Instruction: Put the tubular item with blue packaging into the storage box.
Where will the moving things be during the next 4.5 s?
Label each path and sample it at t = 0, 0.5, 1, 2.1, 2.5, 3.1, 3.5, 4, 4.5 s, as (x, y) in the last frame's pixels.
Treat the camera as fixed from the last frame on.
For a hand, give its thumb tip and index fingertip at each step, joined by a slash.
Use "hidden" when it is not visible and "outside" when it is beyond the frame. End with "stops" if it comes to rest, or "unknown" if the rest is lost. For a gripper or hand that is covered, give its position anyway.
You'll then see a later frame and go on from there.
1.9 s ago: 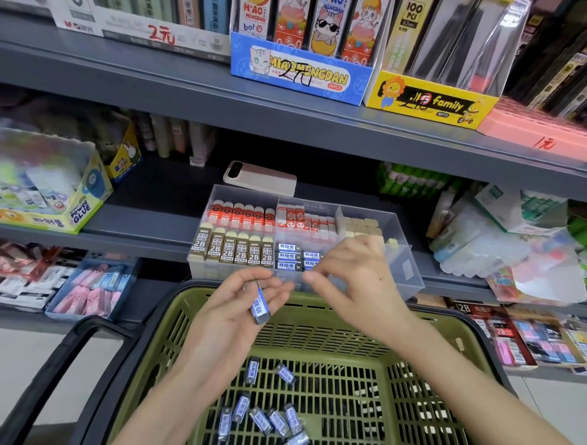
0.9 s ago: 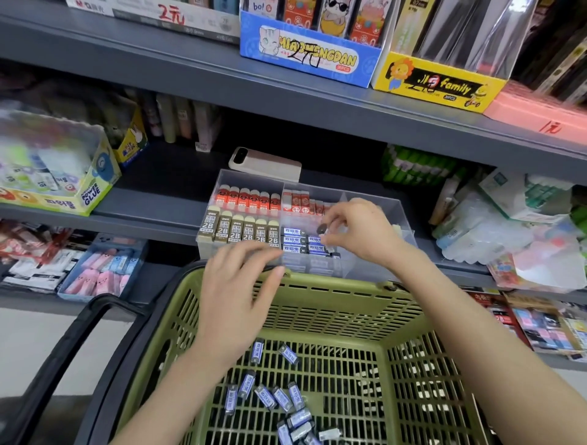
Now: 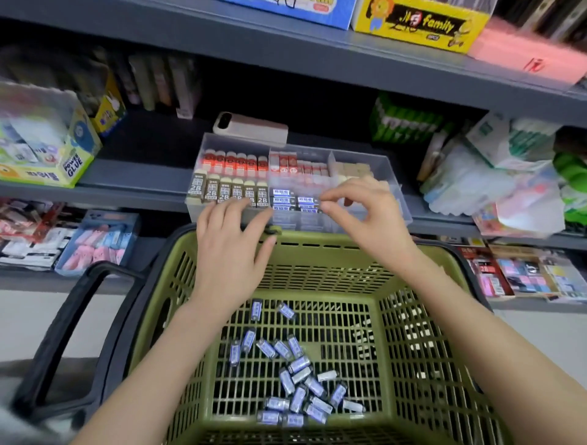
blue-labelled eraser: hidden hidden hidden (287, 328) (334, 191) (310, 205) stops
blue-labelled eraser: hidden hidden hidden (263, 293) (274, 223) (272, 175) (267, 180) (277, 193) (315, 193)
blue-labelled eraser: hidden hidden hidden hidden (232, 235) (224, 188) (218, 192) (227, 198) (241, 204)
blue-labelled eraser: hidden hidden hidden (239, 314) (243, 261) (243, 232) (243, 214) (251, 223) (244, 228)
left hand: (267, 235)/(262, 213) (277, 279)/(282, 267) (282, 297)/(293, 296) (268, 283)/(265, 285) (265, 233)/(268, 225) (264, 176)/(258, 179) (257, 177)/(253, 183) (267, 184)/(267, 200) (240, 181)/(272, 186)
right hand: (322, 203)/(319, 201) (300, 394)/(288, 338) (301, 358)/(293, 323) (280, 336)/(283, 326) (331, 197)/(329, 188) (305, 203)/(306, 204) (306, 190)/(303, 195) (276, 211)/(278, 195) (317, 191)/(323, 183)

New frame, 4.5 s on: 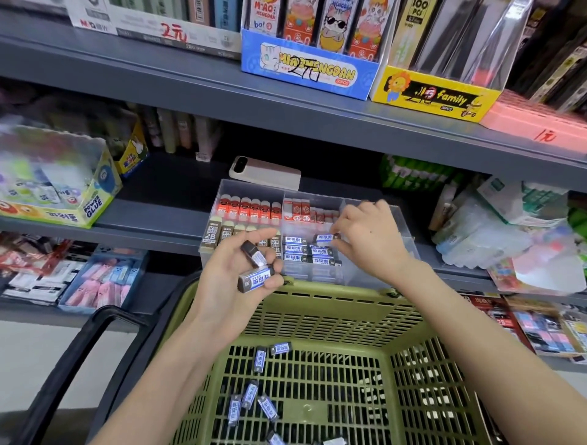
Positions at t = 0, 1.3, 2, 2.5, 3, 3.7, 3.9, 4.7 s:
blue-labelled eraser: (254, 254) (265, 254) (267, 255) (264, 254) (261, 253) (286, 252) (297, 262) (340, 259)
blue-labelled eraser: (255, 279) (256, 285) (257, 286) (255, 284) (252, 284) (277, 289) (282, 299) (282, 257)
left hand: (254, 233)/(285, 236) (266, 243)/(274, 246) (265, 243)/(275, 242) (264, 243)/(271, 246) (261, 243)/(267, 245) (286, 253)/(298, 253) (300, 265)/(305, 251) (297, 269)/(307, 248)
right hand: (328, 237)/(333, 228) (333, 227)/(333, 235) (319, 233)/(326, 237) (321, 240)/(324, 239) (331, 240)/(328, 245) (285, 261)/(288, 249) (288, 267)/(294, 254) (332, 248)/(332, 241)

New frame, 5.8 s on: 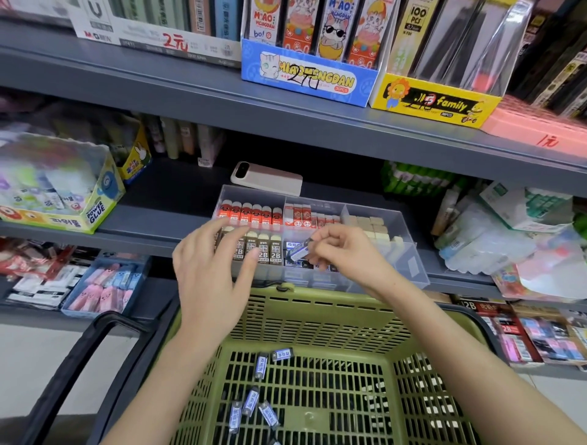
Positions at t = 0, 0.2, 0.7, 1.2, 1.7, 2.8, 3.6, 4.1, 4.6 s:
blue-labelled eraser: (301, 252) (311, 257) (322, 265) hidden hidden hidden hidden hidden hidden
blue-labelled eraser: (260, 366) (260, 366) (260, 366) (260, 366) (281, 372) (273, 400) hidden hidden hidden
blue-labelled eraser: (283, 354) (283, 354) (283, 354) hidden hidden (274, 417) hidden hidden hidden
blue-labelled eraser: hidden hidden outside outside outside hidden (284, 373) (337, 238) (294, 257)
blue-labelled eraser: hidden hidden outside outside outside outside (276, 431) (260, 355) (239, 334)
blue-labelled eraser: hidden hidden hidden hidden outside outside (323, 416) (277, 330) (253, 305)
left hand: (253, 248)/(246, 231) (254, 249)/(244, 234) (253, 251)/(246, 233) (231, 332)/(242, 320) (259, 357)/(264, 350) (291, 378)/(302, 387) (297, 366)/(311, 383) (282, 291)/(308, 300) (252, 270)/(270, 266)
right hand: (307, 250)/(306, 249) (302, 263)/(298, 261) (316, 267)/(315, 257) (253, 371)/(274, 352) (282, 381)/(283, 373) outside (286, 384)/(276, 365) (324, 242)/(328, 231) (291, 252)/(286, 249)

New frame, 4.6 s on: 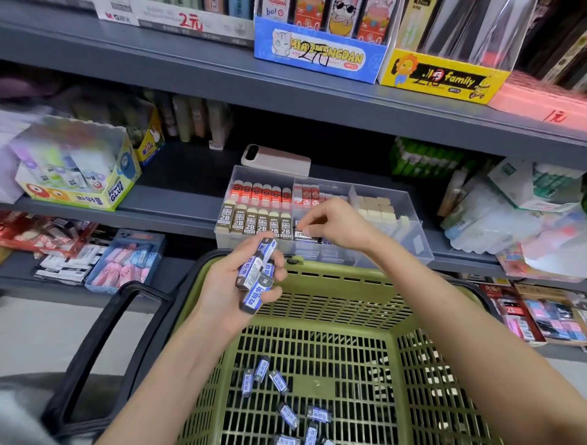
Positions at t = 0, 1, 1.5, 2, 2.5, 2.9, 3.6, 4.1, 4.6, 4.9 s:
blue-labelled eraser: (254, 296) (251, 291) (245, 297) (252, 298) (239, 295) (237, 293) (235, 292) (329, 231) (324, 235) (330, 236)
blue-labelled eraser: (267, 273) hidden hidden (251, 271) (246, 274) (242, 271) (240, 268) (275, 284) (282, 268) (282, 268)
left hand: (265, 242)/(281, 240) (252, 231)/(257, 253) (244, 225)/(257, 246) (241, 227)/(272, 245) (235, 229)/(259, 248) (232, 227)/(256, 246) (218, 224)/(249, 240) (298, 282)/(297, 259) (297, 285)/(289, 250) (294, 281)/(291, 251)
right hand: (301, 230)/(296, 227) (322, 225)/(319, 212) (311, 221)/(306, 216) (275, 256)/(268, 259) (329, 208)/(330, 212) (325, 215)/(328, 234) (233, 315)/(246, 295) (333, 212)/(327, 208) (318, 235)/(315, 233) (330, 229)/(329, 229)

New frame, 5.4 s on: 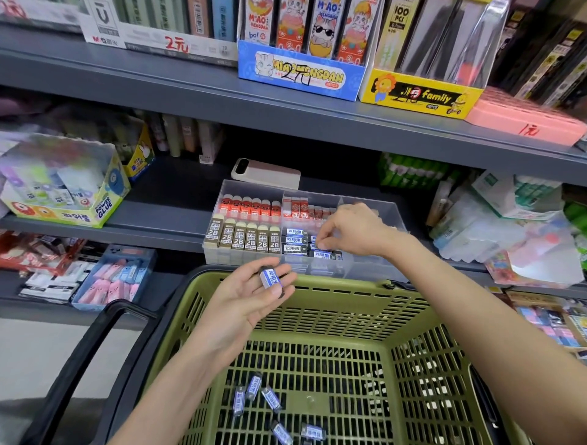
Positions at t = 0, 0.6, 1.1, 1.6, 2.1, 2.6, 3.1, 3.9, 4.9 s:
blue-labelled eraser: (271, 279) (269, 265) (328, 234) (319, 243) hidden hidden hidden hidden hidden
blue-labelled eraser: (312, 432) (312, 432) (312, 432) (312, 432) (312, 432) (314, 432) (275, 377) (257, 366) hidden
left hand: (281, 291)/(279, 260) (279, 278)/(275, 267) (276, 275)/(273, 259) (279, 283)/(272, 258) (277, 304)/(278, 284) (289, 355)/(294, 344) (295, 355)/(313, 372) (281, 341)/(283, 343) (281, 341)/(296, 363)
right hand: (314, 239)/(313, 239) (288, 250)/(289, 257) (327, 232)/(329, 231) (316, 239)/(310, 239) outside/(307, 406) (321, 442)/(297, 408) (289, 371)/(283, 355) outside/(276, 417) (286, 381)/(291, 341)

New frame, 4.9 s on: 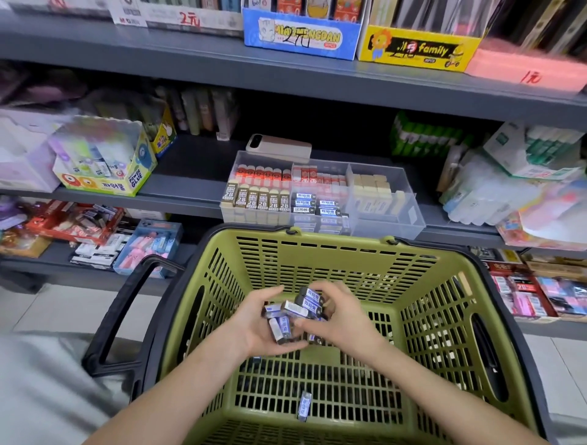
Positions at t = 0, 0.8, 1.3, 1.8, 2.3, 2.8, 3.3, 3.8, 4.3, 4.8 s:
left hand: (292, 291)/(306, 311) (286, 216)/(311, 236) (270, 192)/(298, 212) (266, 191)/(296, 210) (282, 199)/(306, 223) (280, 200)/(305, 222) (276, 199)/(302, 219) (268, 193)/(309, 221) (275, 198)/(313, 227) (275, 197)/(313, 226)
right hand: (297, 323)/(301, 291) (342, 191)/(337, 212) (320, 200)/(319, 194) (298, 186)/(297, 189) (280, 231)/(282, 223) (335, 185)/(339, 191) (325, 188)/(328, 187) (326, 186)/(325, 188) (336, 188)/(342, 201) (336, 179)/(347, 193)

